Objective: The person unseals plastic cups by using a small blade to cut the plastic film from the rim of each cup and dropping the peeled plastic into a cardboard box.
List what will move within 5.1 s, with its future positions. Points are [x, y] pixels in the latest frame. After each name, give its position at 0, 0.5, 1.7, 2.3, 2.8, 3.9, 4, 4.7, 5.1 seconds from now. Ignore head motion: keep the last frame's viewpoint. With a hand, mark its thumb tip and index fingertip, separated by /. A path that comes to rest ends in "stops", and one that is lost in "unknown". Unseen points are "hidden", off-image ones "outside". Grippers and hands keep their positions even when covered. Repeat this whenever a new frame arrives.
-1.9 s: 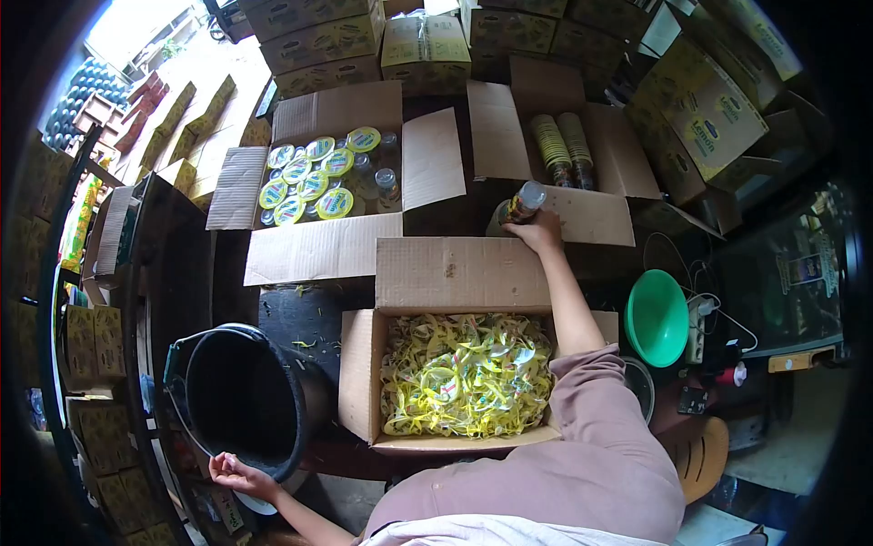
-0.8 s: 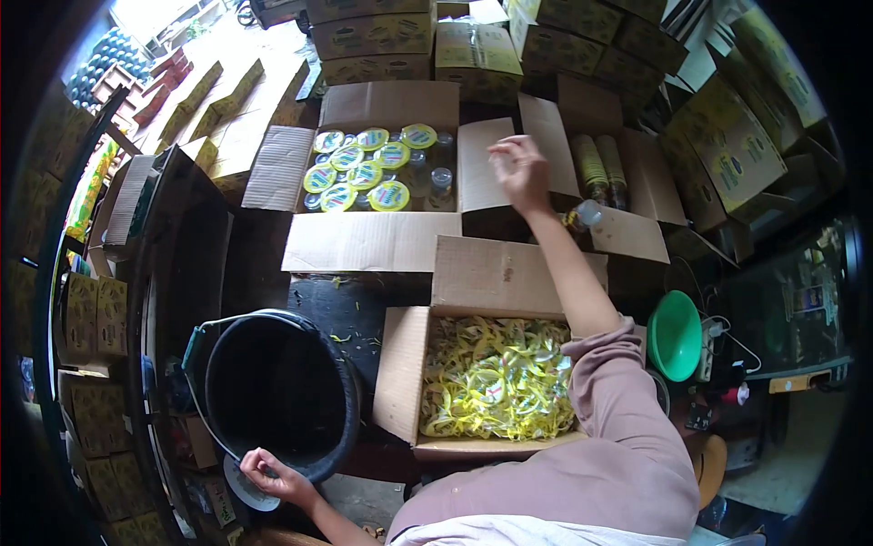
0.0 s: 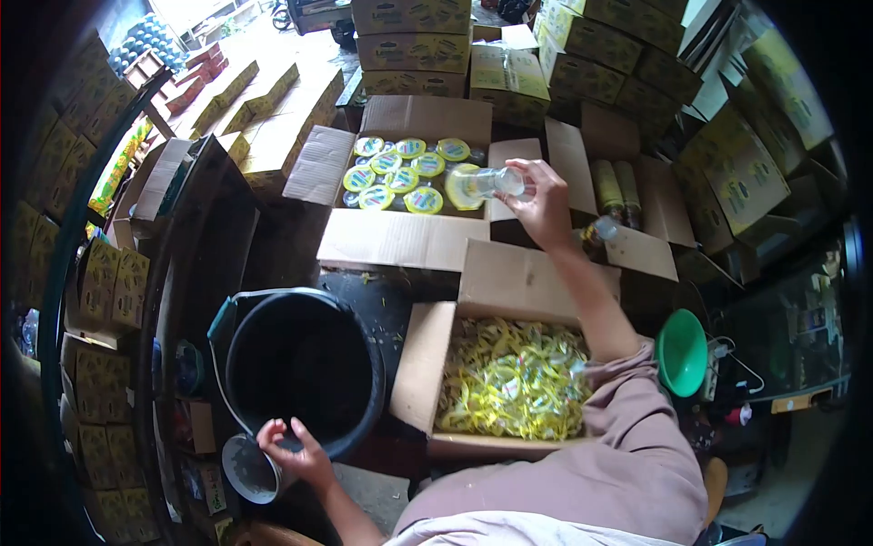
clear plastic cup with yellow rim: [483, 184] [432, 456] [297, 405] [301, 408] [305, 394] stops
small metal blade: hidden [629, 470] [615, 418] [504, 361] [643, 435] hidden hidden hidden [642, 418]
left hand: [291, 424]/[276, 422] [396, 451]/[425, 416] [309, 400]/[295, 384] [328, 412]/[309, 393] [319, 391]/[297, 371] [317, 385]/[289, 366] [318, 386]/[290, 366] stops
right hand: [499, 196]/[510, 167] [469, 498]/[477, 494] [604, 451]/[618, 435] [491, 407]/[514, 380] [636, 451]/[645, 440] [609, 418]/[610, 410] [602, 419]/[603, 408] [607, 414]/[616, 409] [639, 417]/[643, 418]

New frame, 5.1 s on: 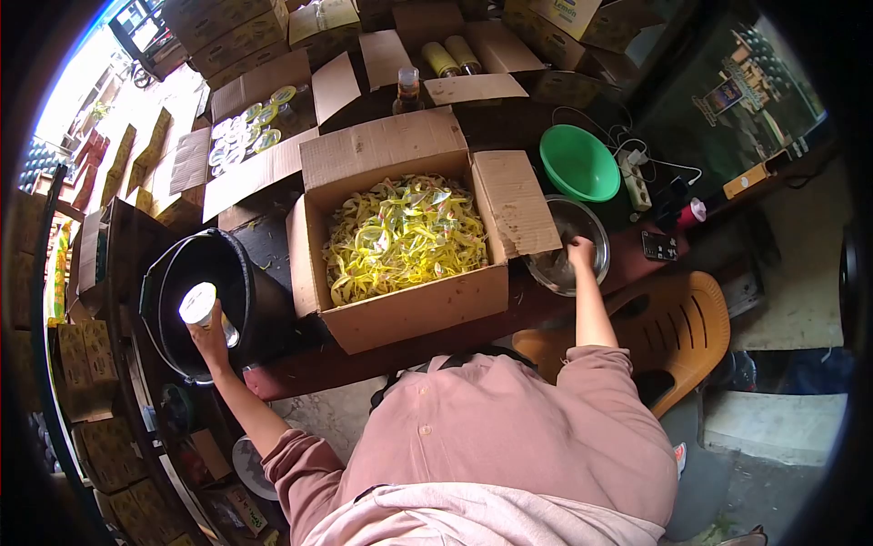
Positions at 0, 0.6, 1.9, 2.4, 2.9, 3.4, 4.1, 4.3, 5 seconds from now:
clear plastic cup with yellow rim: [209, 313] [202, 315] [182, 331] [179, 345] [176, 360] [175, 356] [177, 357] [181, 352] [189, 320]
small metal blade: [570, 242] [580, 197] hidden [226, 260] [199, 273] [178, 283] [193, 299] [192, 295] [167, 297]
left hand: [215, 302]/[194, 299] [214, 305]/[195, 298] [190, 318]/[179, 320] [184, 325]/[169, 327] [178, 337]/[161, 349] [179, 334]/[164, 345] [177, 334]/[165, 345] [183, 330]/[170, 342] [201, 311]/[178, 307]
right hand: [563, 239]/[570, 240] [568, 190]/[585, 188] [315, 237]/[264, 235] [225, 273]/[220, 256] [251, 296]/[232, 282] [179, 267]/[175, 267] [201, 294]/[185, 290] [200, 295]/[192, 279] [180, 296]/[161, 289]

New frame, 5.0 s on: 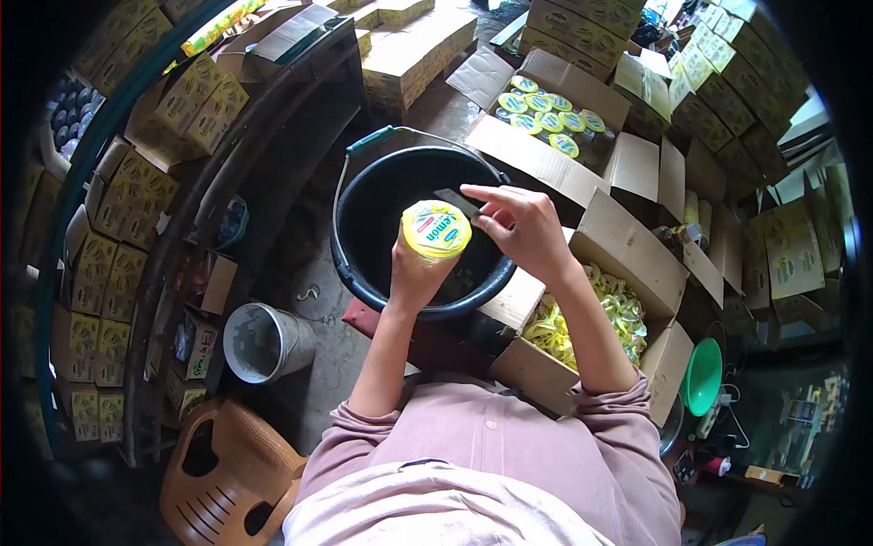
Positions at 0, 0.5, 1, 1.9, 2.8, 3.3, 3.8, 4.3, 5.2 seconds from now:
clear plastic cup with yellow rim: [435, 236] [434, 236] [439, 237] [449, 257] [453, 255] [426, 246] [437, 254] [421, 244] [419, 243]
small metal blade: [462, 205] [444, 218] [450, 235] [451, 244] [457, 248] [550, 257] [575, 308] [601, 343] [631, 363]
left hand: [462, 246]/[435, 211] [463, 247]/[439, 212] [465, 250]/[437, 214] [474, 273]/[463, 238] [479, 272]/[466, 243] [444, 239]/[431, 215] [424, 227]/[442, 229] [403, 232]/[425, 224] [404, 227]/[421, 220]
right hand: [481, 223]/[467, 192] [467, 235]/[448, 218] [478, 250]/[458, 238] [485, 251]/[452, 250] [483, 256]/[453, 253] [559, 268]/[549, 249] [577, 323]/[580, 303] [600, 358]/[612, 337] [626, 378]/[643, 357]

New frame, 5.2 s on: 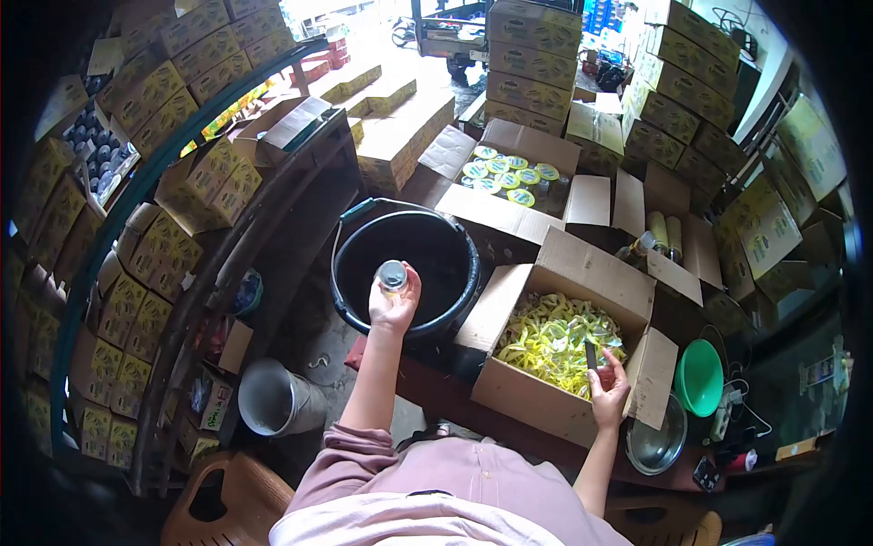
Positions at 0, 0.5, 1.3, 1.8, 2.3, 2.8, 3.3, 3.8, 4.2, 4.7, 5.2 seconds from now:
clear plastic cup with yellow rim: [393, 278] [387, 257] [398, 296] [413, 299] [427, 302] [576, 324] [591, 335] [591, 335] [587, 357] [592, 331] [592, 343]
small metal blade: [592, 359] [588, 349] [588, 351] [594, 359] [622, 369] [614, 323] [611, 320] [620, 323] [615, 329] [632, 317] [636, 320]
left hand: [381, 268]/[393, 261] [373, 257]/[390, 241] [381, 294]/[407, 278] [394, 296]/[421, 281] [407, 306]/[433, 285] [574, 348]/[570, 308] [588, 364]/[591, 314] [591, 367]/[597, 324] [584, 386]/[601, 365] [591, 357]/[588, 313] [593, 368]/[598, 340]
right hand: [591, 373]/[603, 351] [586, 364]/[599, 343] [586, 364]/[599, 343] [590, 373]/[604, 353] [618, 376]/[630, 360] [625, 332]/[628, 322] [624, 332]/[623, 319] [624, 333]/[623, 324] [618, 338]/[621, 316] [623, 330]/[628, 305] [624, 335]/[632, 312]

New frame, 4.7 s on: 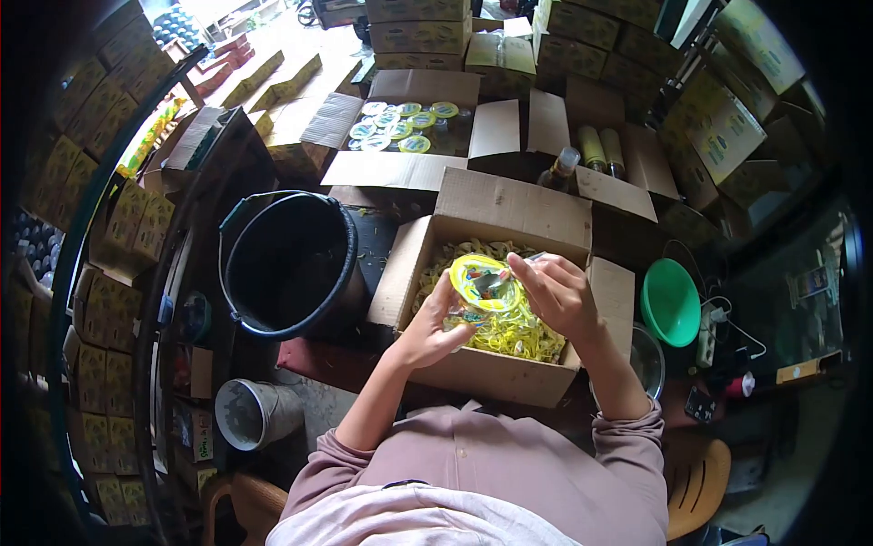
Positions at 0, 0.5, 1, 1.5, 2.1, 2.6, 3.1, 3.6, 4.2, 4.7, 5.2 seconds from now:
clear plastic cup with yellow rim: [479, 291] [486, 305] [483, 329] [488, 286] [483, 297] [480, 316] [485, 332] [485, 340] [483, 339] [495, 334] [487, 306]
small metal blade: [525, 265] [534, 268] [523, 277] [526, 264] [523, 269] [518, 274] [510, 280] [506, 284] [499, 290] [521, 287] [518, 280]
left hand: [482, 325]/[471, 268] [494, 335]/[495, 299] [482, 365]/[504, 342] [491, 324]/[481, 267] [493, 331]/[487, 279] [488, 347]/[495, 290] [480, 363]/[501, 353] [465, 354]/[517, 346] [446, 338]/[509, 342] [478, 349]/[508, 319] [492, 346]/[493, 295]
right hand: [522, 283]/[510, 251] [525, 289]/[518, 260] [519, 294]/[515, 270] [528, 275]/[519, 246] [520, 281]/[512, 262] [515, 289]/[507, 266] [512, 297]/[505, 274] [506, 306]/[506, 282] [497, 321]/[502, 285] [526, 300]/[521, 280] [521, 293]/[511, 263]

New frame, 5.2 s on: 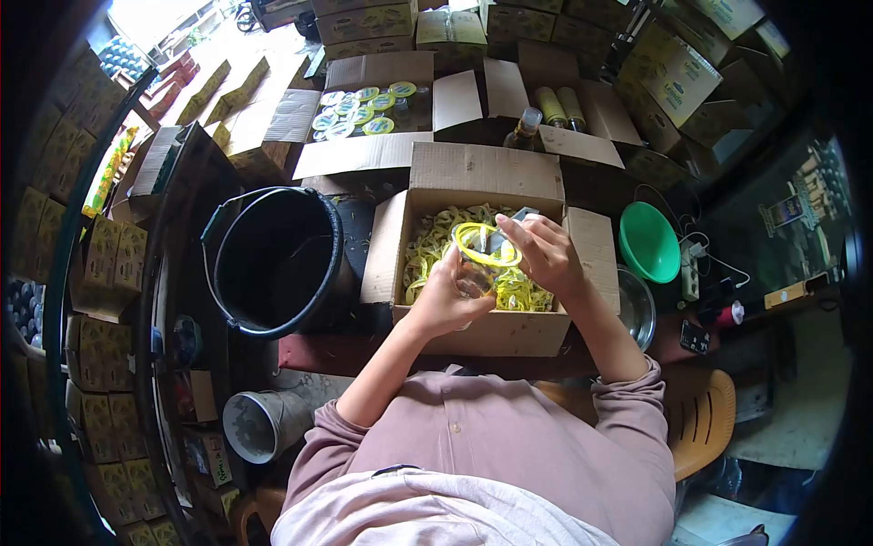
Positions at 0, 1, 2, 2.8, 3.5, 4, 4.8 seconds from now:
clear plastic cup with yellow rim: [482, 259] [471, 248] [454, 235] [460, 235] [457, 238] [455, 225] [464, 231]
small metal blade: [507, 229] hidden [495, 215] [495, 207] [501, 206] [499, 215] [505, 220]
left hand: [493, 295]/[485, 248] [481, 288]/[479, 236] [475, 266]/[444, 210] [480, 262]/[455, 205] [486, 272]/[464, 207] [480, 252]/[458, 202] [480, 261]/[458, 205]
right hand: [511, 241]/[500, 213] [551, 253]/[528, 206] [494, 232]/[498, 221] [498, 229]/[499, 210] [501, 229]/[505, 211] [498, 230]/[503, 210] [503, 234]/[508, 216]

